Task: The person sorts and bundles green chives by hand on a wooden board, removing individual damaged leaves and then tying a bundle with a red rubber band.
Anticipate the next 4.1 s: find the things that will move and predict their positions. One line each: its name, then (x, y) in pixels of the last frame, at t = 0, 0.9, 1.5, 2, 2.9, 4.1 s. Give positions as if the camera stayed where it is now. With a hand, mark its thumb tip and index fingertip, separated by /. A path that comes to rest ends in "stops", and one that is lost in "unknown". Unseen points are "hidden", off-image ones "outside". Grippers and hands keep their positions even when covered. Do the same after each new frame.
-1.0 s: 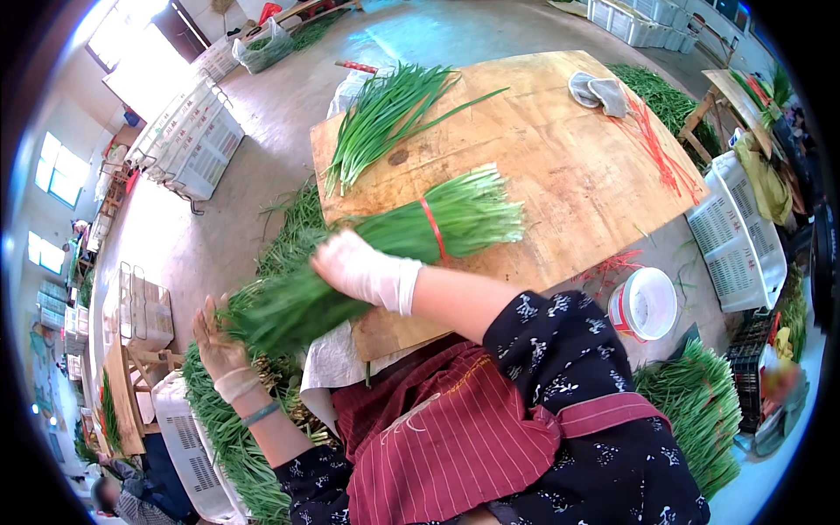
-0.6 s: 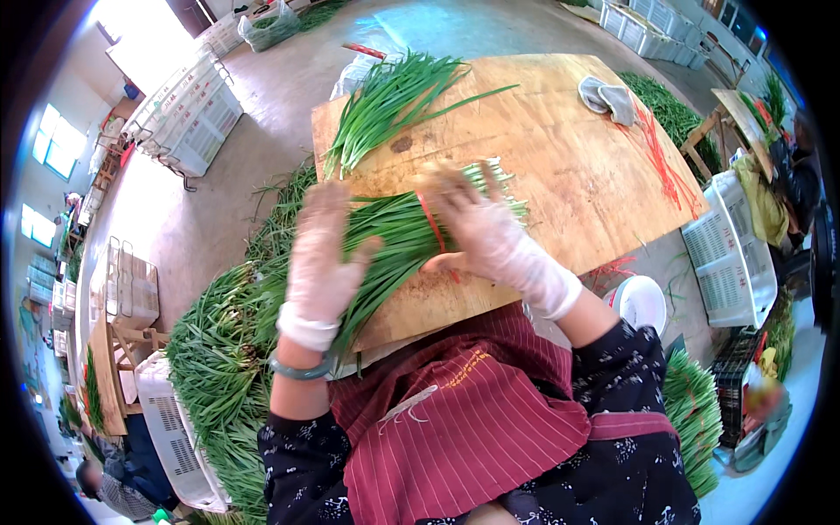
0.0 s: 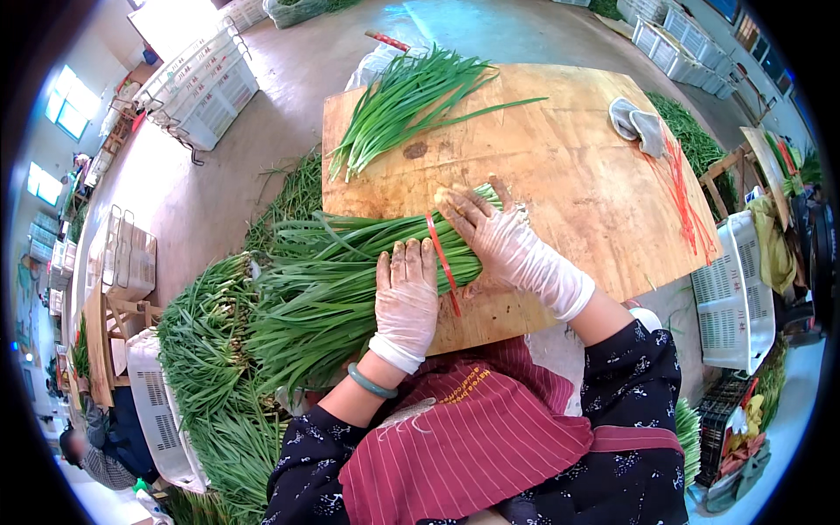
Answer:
chive bundle tied with a red band: (374, 266) (378, 257) (380, 249) (376, 244) (412, 251) (734, 434)
left hand: (433, 293)/(423, 241) (429, 270)/(411, 211) (426, 263)/(418, 192) (424, 258)/(420, 193) (412, 264)/(409, 178) (575, 267)/(615, 243)
right hand: (469, 283)/(445, 207) (480, 267)/(447, 201) (477, 254)/(437, 189) (459, 274)/(449, 263) (490, 305)/(481, 288) (739, 451)/(754, 421)

